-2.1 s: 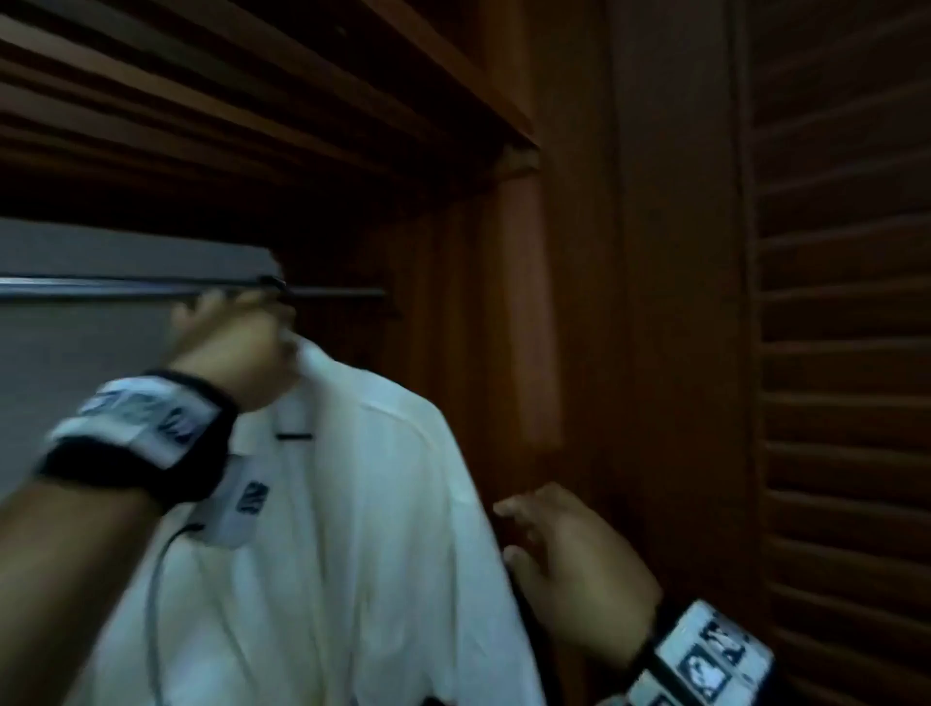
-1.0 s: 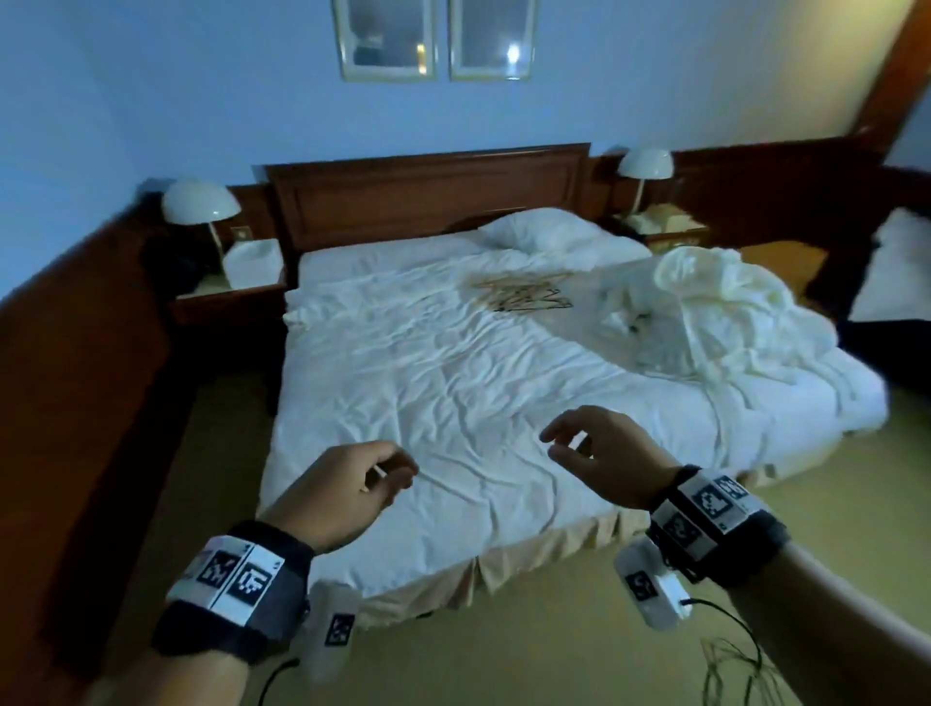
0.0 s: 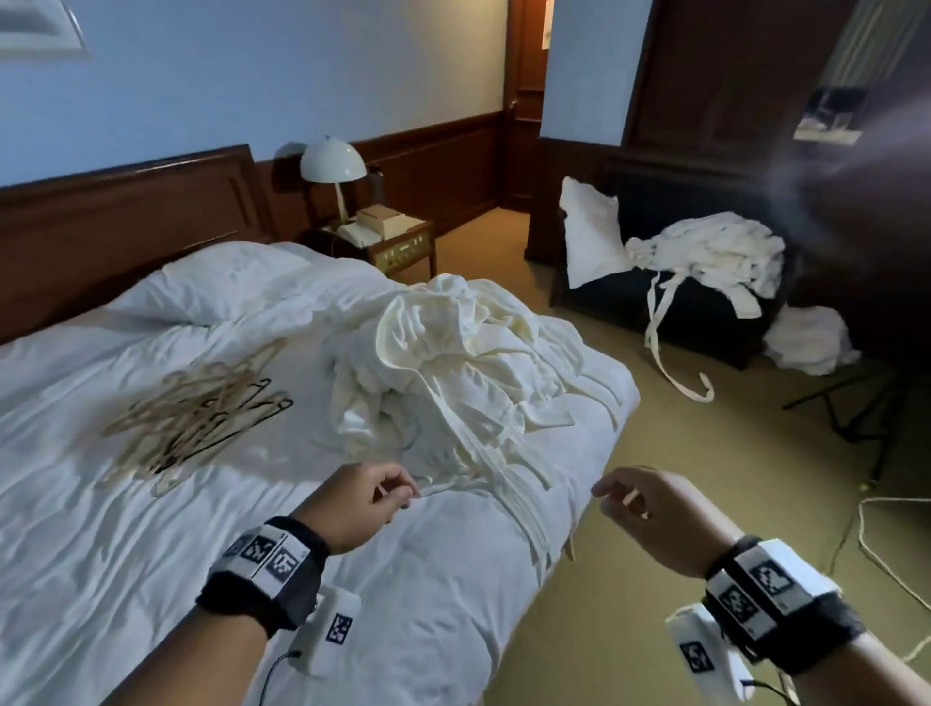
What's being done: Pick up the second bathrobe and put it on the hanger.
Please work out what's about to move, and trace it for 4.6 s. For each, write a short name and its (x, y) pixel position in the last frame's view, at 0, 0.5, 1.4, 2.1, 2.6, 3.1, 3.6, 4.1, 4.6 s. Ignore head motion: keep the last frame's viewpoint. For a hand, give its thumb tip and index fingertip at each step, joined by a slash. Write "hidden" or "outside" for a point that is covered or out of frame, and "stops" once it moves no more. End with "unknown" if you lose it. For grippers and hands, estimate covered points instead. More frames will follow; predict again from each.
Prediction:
white bathrobe: (463, 367) (463, 367) (428, 350) (451, 361) (426, 360) (445, 342) (437, 349) (430, 358) (323, 545)
left hand: (406, 493)/(416, 501) (429, 415)/(435, 414) (427, 330)/(426, 322) (414, 330)/(407, 334) (413, 368)/(415, 366) (422, 316)/(421, 329) (430, 316)/(428, 335) (405, 363)/(410, 364) outside
right hand: (603, 505)/(594, 503) (543, 364)/(537, 366) (461, 309)/(455, 289) (486, 318)/(478, 320) (453, 307)/(460, 310) (452, 317)/(456, 325) (449, 300)/(446, 307) (447, 320)/(465, 300) (274, 560)/(252, 551)

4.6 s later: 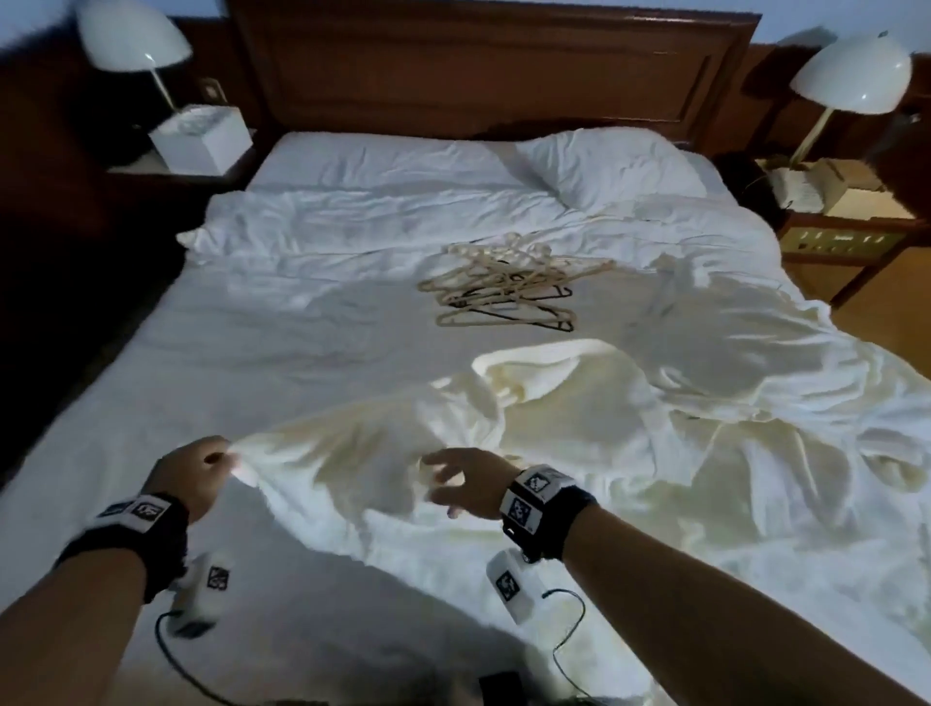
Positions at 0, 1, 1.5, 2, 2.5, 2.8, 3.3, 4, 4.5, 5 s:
white bathrobe: (487, 480) (456, 481) (459, 466) (452, 458) (436, 444) (432, 470) (470, 510) (499, 556) (492, 541) (502, 570)
beige plastic hanger: (505, 310) (505, 310) (505, 310) (505, 310) (485, 340) (444, 359) (431, 397) (478, 479) (518, 398) (495, 445)
left hand: (243, 453)/(231, 454) (380, 447)/(383, 442) (386, 435)/(389, 425) (385, 430)/(383, 436) (356, 410)/(368, 401) (356, 446)/(352, 434) (394, 440)/(405, 453) (423, 511)/(426, 527) (388, 504)/(399, 522) (407, 465)/(422, 485)
right hand: (429, 494)/(426, 462) (490, 429)/(488, 425) (483, 364)/(484, 361) (466, 347)/(477, 336) (465, 362)/(465, 359) (447, 368)/(435, 353) (452, 476)/(418, 440) (502, 485)/(489, 476) (521, 410)/(515, 396) (470, 540)/(461, 544)

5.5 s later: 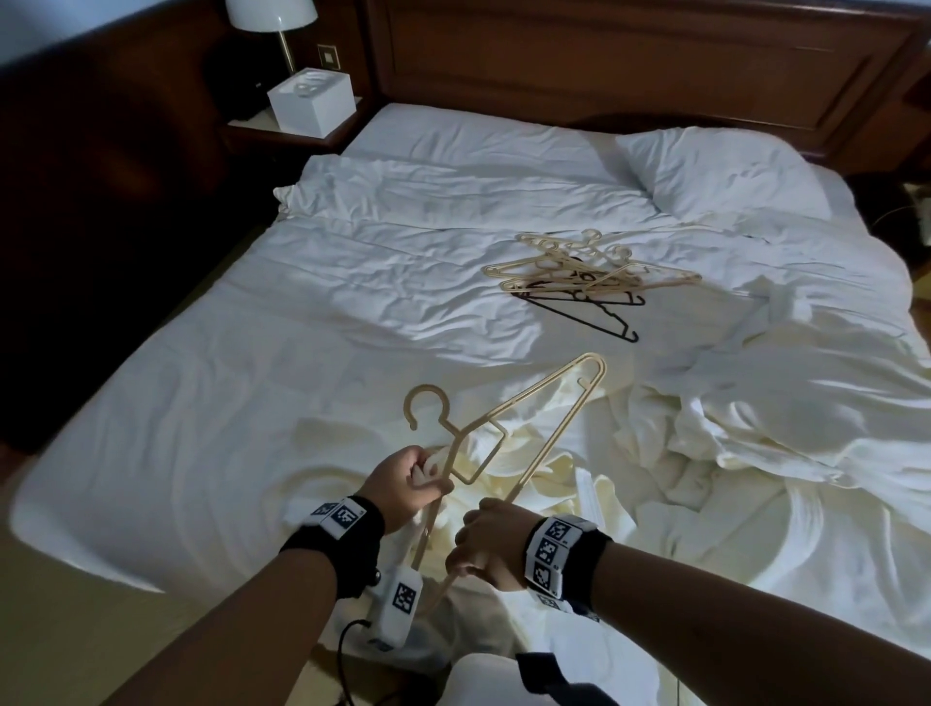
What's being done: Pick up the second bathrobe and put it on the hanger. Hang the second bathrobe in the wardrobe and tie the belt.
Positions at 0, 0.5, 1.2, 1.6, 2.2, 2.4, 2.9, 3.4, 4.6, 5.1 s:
white bathrobe: (502, 560) (489, 555) (476, 565) (435, 562) (460, 598) (432, 606) outside hidden hidden hidden
beige plastic hanger: (492, 451) (460, 483) (434, 521) (394, 522) (394, 547) (370, 570) outside hidden hidden hidden
left hand: (451, 484)/(440, 474) (426, 490)/(422, 478) (391, 450)/(391, 444) (356, 454)/(349, 427) (374, 543)/(369, 520) (343, 569)/(327, 532) outside unknown
right hand: (467, 564)/(454, 567) (464, 451)/(466, 409) (434, 487)/(434, 505) (399, 494)/(406, 508) (397, 502)/(402, 505) (379, 511)/(392, 466) outside unknown

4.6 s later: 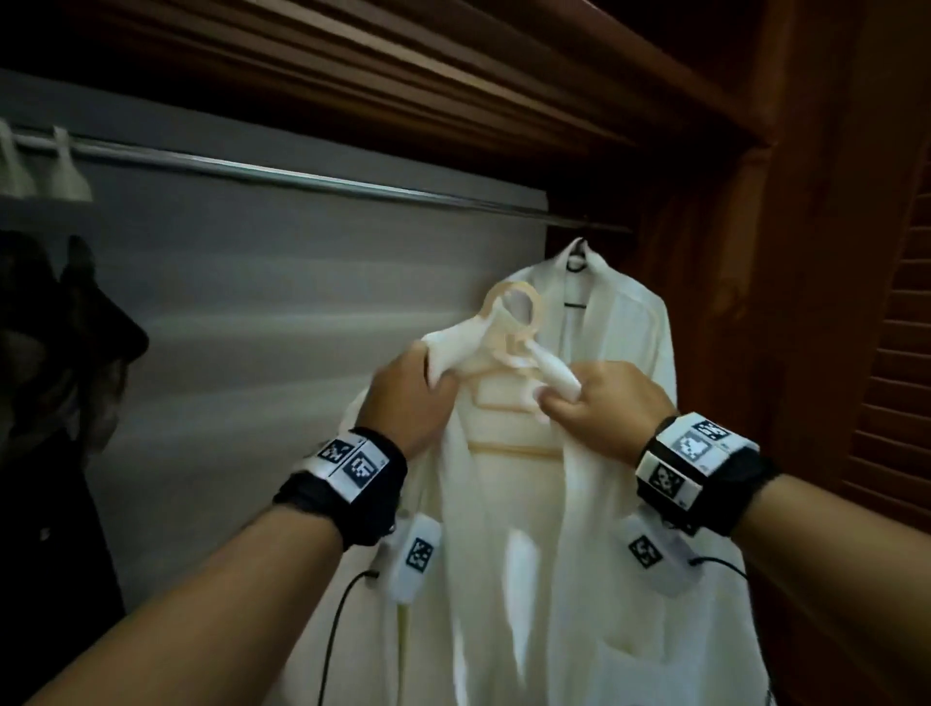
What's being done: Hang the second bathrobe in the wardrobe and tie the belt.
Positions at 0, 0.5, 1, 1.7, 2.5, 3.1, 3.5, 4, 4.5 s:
white bathrobe: (516, 531) (499, 365) (509, 334) (500, 348) (500, 375) (501, 409) (501, 409) (514, 423) (508, 439)
beige plastic hanger: (509, 393) (501, 278) (494, 276) (505, 274) (504, 274) (504, 274) hidden hidden hidden
white bathrobe belt: hidden hidden hidden hidden hidden hidden (528, 604) (528, 604) (543, 583)
left hand: (446, 370)/(440, 365) (463, 271)/(440, 261) (477, 264)/(465, 270) (495, 260)/(480, 267) (491, 280)/(476, 262) (467, 422)/(460, 413) (501, 547)/(492, 531) (517, 526)/(519, 522) (497, 522)/(492, 535)
right hand: (538, 392)/(569, 405) (520, 259)/(541, 275) (518, 260)/(529, 266) (500, 290)/(535, 252) (521, 343)/(527, 303) (530, 456)/(526, 418) (548, 542)/(553, 516) (566, 513)/(555, 508) (524, 545)/(534, 550)

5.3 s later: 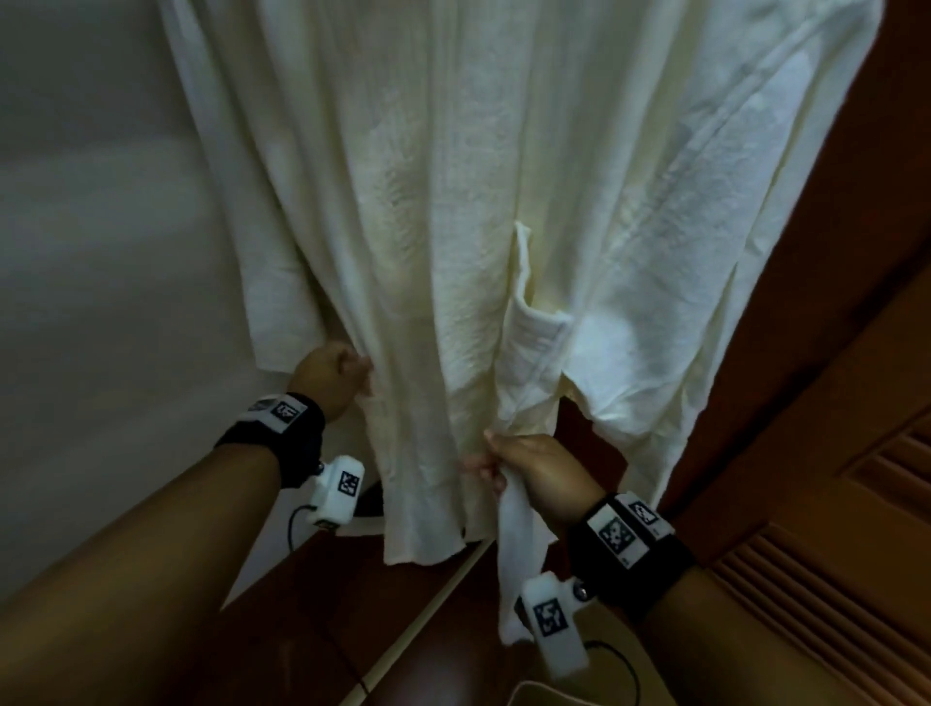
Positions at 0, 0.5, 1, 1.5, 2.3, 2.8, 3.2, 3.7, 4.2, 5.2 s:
white bathrobe: (480, 262) (480, 262) (430, 266) (449, 285) (394, 338) stops
white bathrobe belt: (512, 502) (459, 500) (387, 489) (380, 450) (421, 491) (386, 551) (408, 534) (429, 482) (366, 462) (396, 521)
left hand: (370, 364)/(359, 367) (380, 367)/(338, 331) (354, 438)/(360, 431) (325, 476)/(315, 485) (317, 461)/(336, 462) (377, 470)/(361, 494) (418, 506)/(419, 536) (412, 482)/(411, 489) (357, 530)/(357, 526) (365, 505)/(365, 514)
right hand: (481, 435)/(465, 466) (425, 479)/(428, 450) (449, 453)/(445, 448) (482, 443)/(487, 449) (489, 476)/(466, 453) (394, 583)/(429, 575) (409, 543)/(427, 529) (453, 500)/(468, 502) (354, 244)/(323, 148) (434, 433)/(423, 439)

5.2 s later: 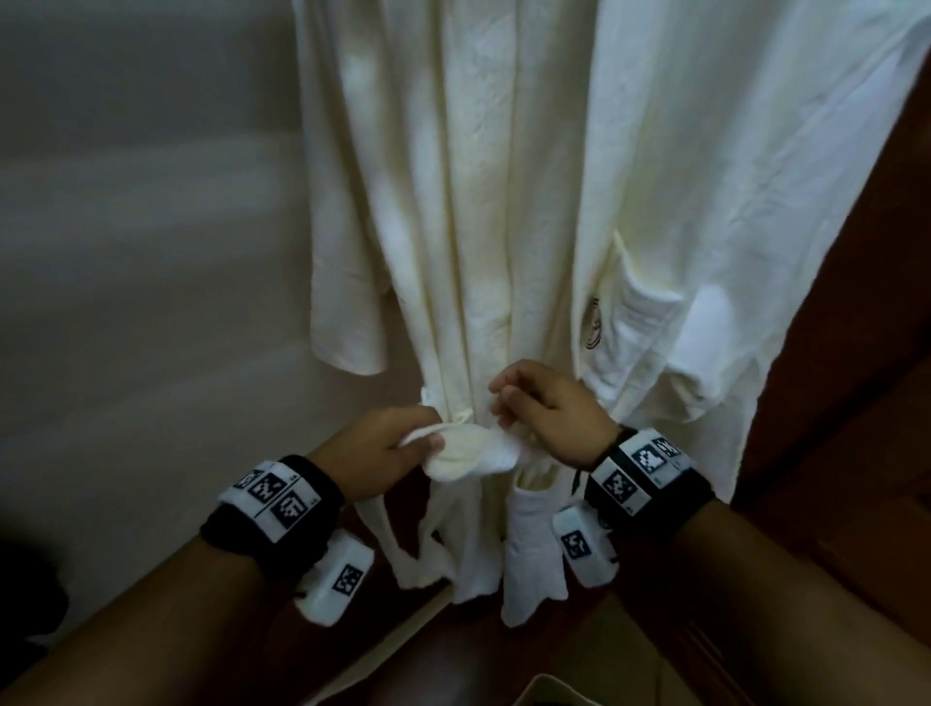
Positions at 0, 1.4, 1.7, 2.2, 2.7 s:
white bathrobe: (524, 277) (550, 179) (573, 145) (598, 125) (638, 130)
white bathrobe belt: (468, 448) (495, 330) (495, 330) hidden hidden
left hand: (442, 435)/(439, 445) (384, 254)/(383, 245) outside outside outside
right hand: (504, 386)/(493, 391) (645, 250)/(661, 283) outside outside outside

